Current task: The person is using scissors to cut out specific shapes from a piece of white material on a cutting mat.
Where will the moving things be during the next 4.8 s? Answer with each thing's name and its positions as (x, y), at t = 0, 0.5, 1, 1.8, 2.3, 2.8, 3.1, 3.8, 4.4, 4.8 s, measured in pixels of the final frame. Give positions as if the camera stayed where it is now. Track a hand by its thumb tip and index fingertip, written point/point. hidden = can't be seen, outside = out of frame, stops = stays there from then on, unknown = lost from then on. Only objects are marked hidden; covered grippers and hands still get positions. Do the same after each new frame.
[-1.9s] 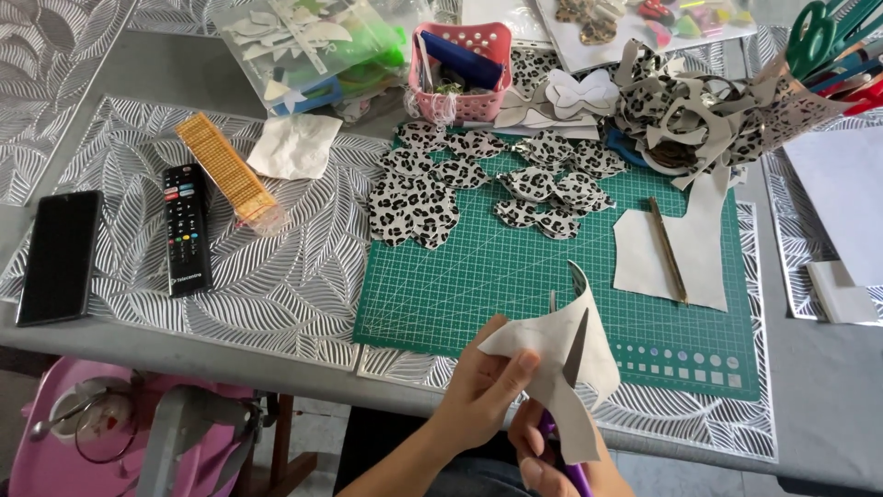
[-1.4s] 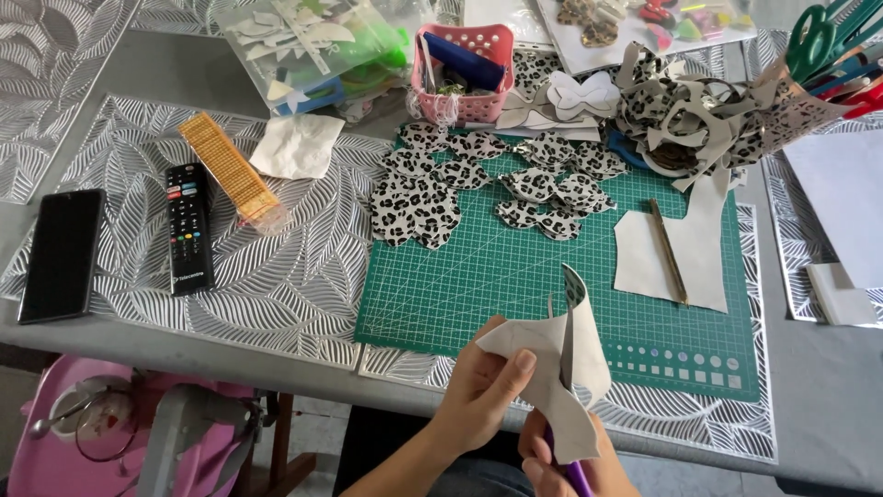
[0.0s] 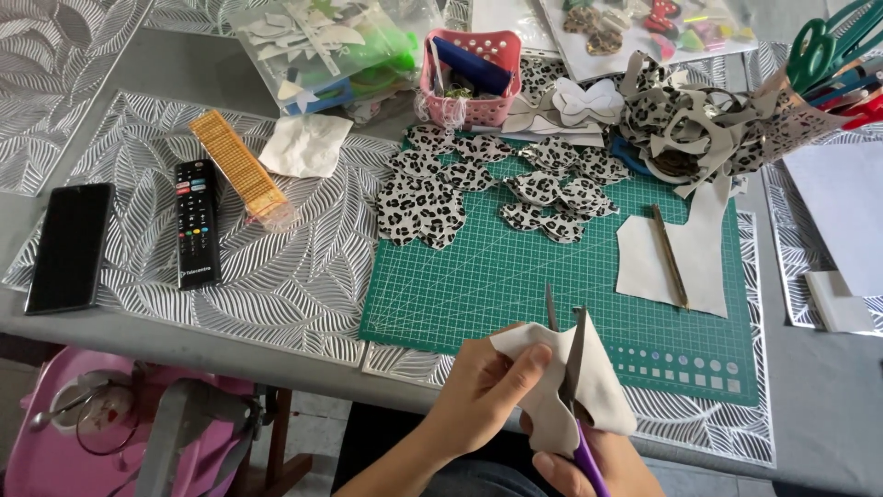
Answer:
purple-handled scissors: (568, 403) (566, 399) (568, 419) (556, 393) (561, 398) (564, 400) (563, 400) (566, 398) (557, 397) (556, 389)
white-backed leopard-print bow piece: (552, 380) (545, 378) (531, 337) (543, 352) (538, 362) (538, 361) (539, 367) (530, 370) (538, 380) (539, 377)
left hand: (545, 352)/(553, 378) (541, 352)/(562, 373) (532, 332)/(518, 363) (535, 352)/(553, 368) (537, 359)/(551, 374) (536, 359)/(546, 370) (541, 360)/(542, 380) (534, 365)/(546, 377) (546, 353)/(550, 378) (545, 349)/(561, 363)
right hand: (537, 455)/(526, 418) (541, 453)/(529, 396) (542, 488)/(560, 478) (522, 451)/(539, 445) (531, 458)/(563, 454) (538, 461)/(564, 462) (531, 456)/(554, 450) (539, 457)/(571, 459) (521, 443)/(533, 451) (515, 423)/(525, 440)

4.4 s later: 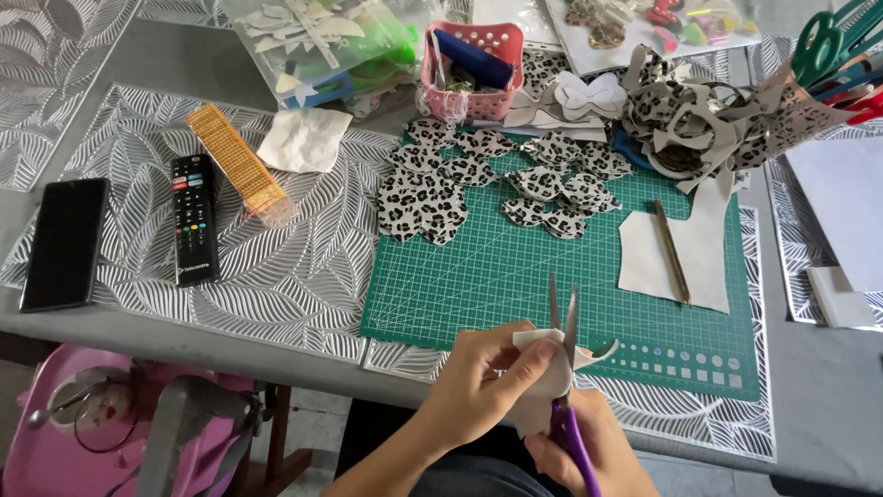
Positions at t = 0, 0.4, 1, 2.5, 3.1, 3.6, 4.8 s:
purple-handled scissors: (563, 395) (561, 386) (623, 291) (566, 386) (571, 389) (577, 393) (605, 414)
white-backed leopard-print bow piece: (544, 378) (544, 375) (524, 321) (496, 337) (500, 341) (536, 291) (530, 273)
left hand: (553, 351)/(556, 376) (551, 347)/(566, 361) (542, 349)/(510, 346) (552, 340)/(534, 344) (556, 348)/(554, 347) (556, 346)/(561, 331) (535, 314)/(515, 323)
right hand: (527, 441)/(538, 448) (520, 421)/(530, 438) (552, 322)/(590, 328) (541, 447)/(535, 412) (540, 440)/(552, 427) (545, 442)/(557, 430) outside/(613, 481)

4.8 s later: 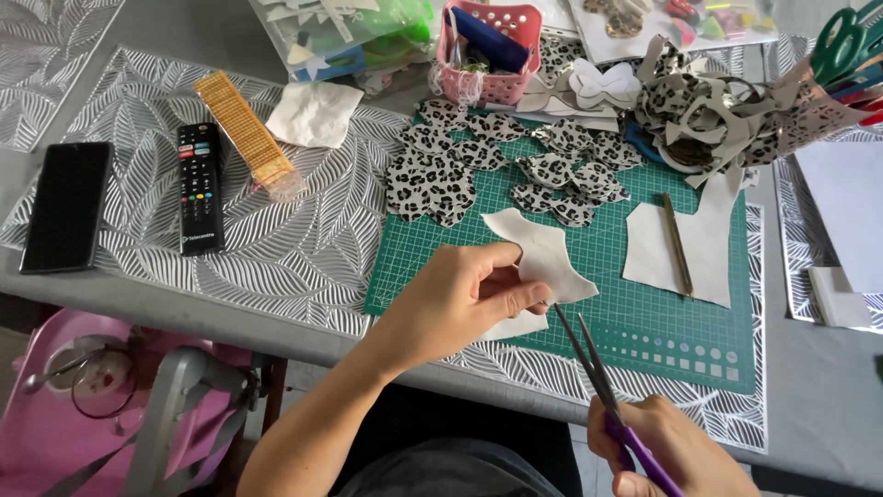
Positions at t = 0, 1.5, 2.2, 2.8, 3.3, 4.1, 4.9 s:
purple-handled scissors: (608, 402) (586, 372) stops
white-backed leopard-print bow piece: (542, 258) (560, 266) (557, 289) (556, 294) (548, 290) (556, 296) (566, 297)
left hand: (546, 298)/(524, 308) (567, 331)/(550, 331) (573, 342)/(571, 342) (572, 345)/(572, 330) (565, 329)/(558, 274) (571, 346)/(565, 247) (569, 352)/(561, 238)
right hand: (612, 481)/(612, 468) (560, 434)/(577, 411) (562, 433)/(555, 411) (567, 434)/(571, 424) (563, 436)/(572, 427) (571, 441)/(580, 427) (572, 445)/(555, 424)

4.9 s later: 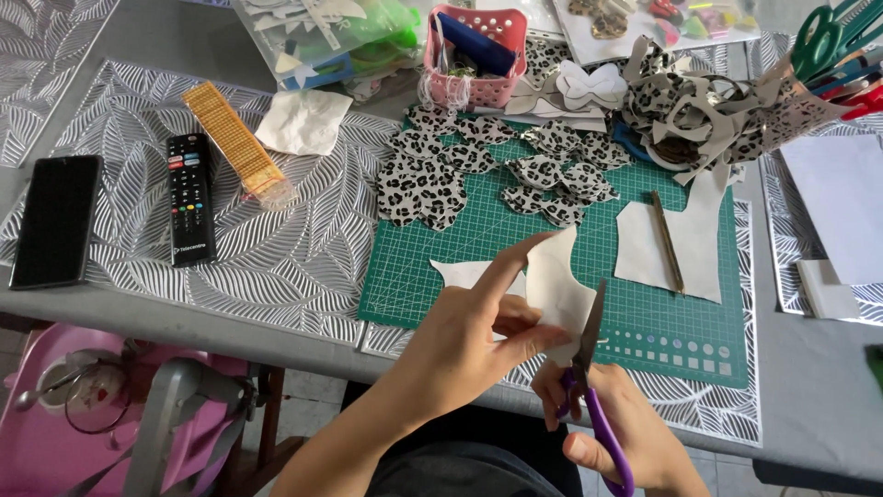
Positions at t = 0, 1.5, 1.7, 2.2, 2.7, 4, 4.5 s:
white-backed leopard-print bow piece: (559, 295) (563, 309) (561, 315) (567, 325) (566, 332) stops
left hand: (564, 349)/(551, 237) (558, 357)/(575, 244) (555, 366)/(576, 251) (559, 359)/(589, 259) (551, 367)/(593, 269) (566, 342)/(558, 346) (571, 353)/(563, 336)
right hand: (568, 442)/(552, 422) (568, 446)/(577, 436) (570, 448)/(583, 439) (577, 452)/(574, 427) (573, 454)/(587, 435) (539, 418)/(541, 414) (537, 425)/(546, 417)

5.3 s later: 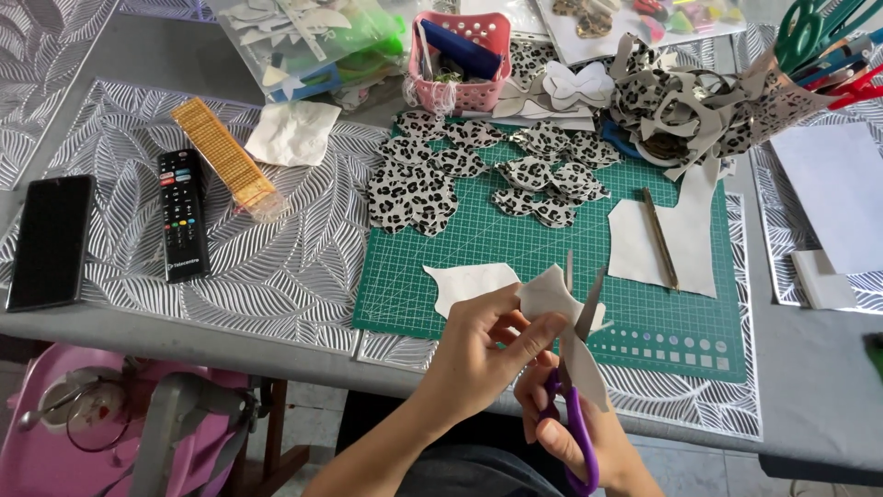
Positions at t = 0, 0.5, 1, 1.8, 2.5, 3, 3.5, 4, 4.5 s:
white-backed leopard-print bow piece: (567, 329) (566, 331) (561, 331) (553, 340) (547, 344) (542, 330) (545, 341) (537, 352) (535, 358)
left hand: (562, 326)/(557, 320) (560, 326)/(561, 321) (554, 320)/(548, 331) (555, 327)/(550, 335) (553, 330)/(542, 343) (542, 325)/(548, 324) (551, 340)/(550, 334) (549, 344)/(544, 349) (549, 351)/(538, 357)
right hand: (539, 425)/(540, 410) (542, 428)/(549, 413) (541, 429)/(553, 424) (548, 432)/(570, 429) (554, 436)/(564, 429) (550, 441)/(572, 430) (553, 444)/(569, 424) (558, 447)/(580, 435) (560, 453)/(587, 437)

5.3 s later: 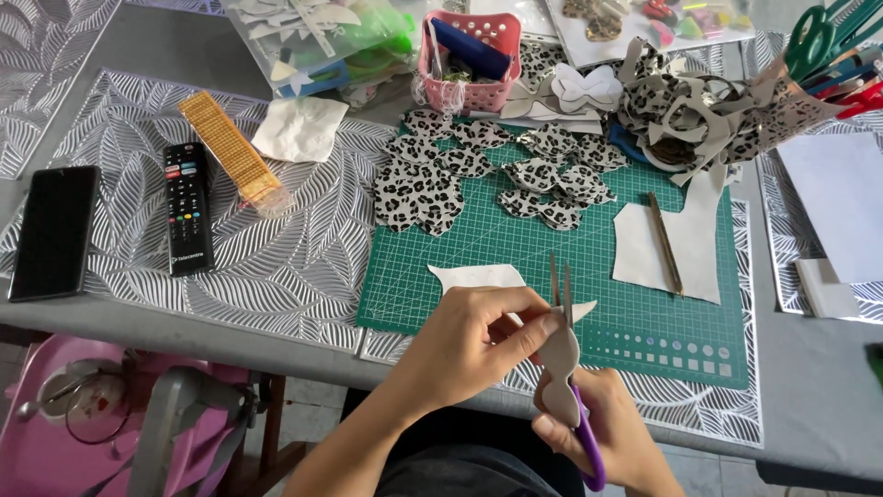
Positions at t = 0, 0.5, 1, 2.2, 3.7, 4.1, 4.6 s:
purple-handled scissors: (571, 370) (616, 342) (714, 292) (681, 236) (587, 214) (537, 263) (733, 94)
white-backed leopard-print bow piece: (559, 367) (543, 329) (577, 320) (557, 244) (540, 219) stops
wide white material piece: (477, 279) (477, 279) (477, 279) (477, 279) (477, 279) (499, 310) (504, 306)
thin irregular white scrap: hidden (523, 270) (523, 270) (523, 270) (523, 270) (511, 276) (701, 142)
left hand: (557, 328)/(561, 332) (529, 295)/(536, 303) (551, 364)/(544, 347) (511, 245)/(515, 239) (513, 227)/(508, 201) (468, 322)/(455, 281) (481, 314)/(475, 284)
right hand: (531, 418)/(548, 421) (548, 373)/(581, 377) (612, 313)/(649, 327) (610, 250)/(623, 245) (567, 239)/(581, 220) (547, 277)/(549, 269) (720, 115)/(731, 98)

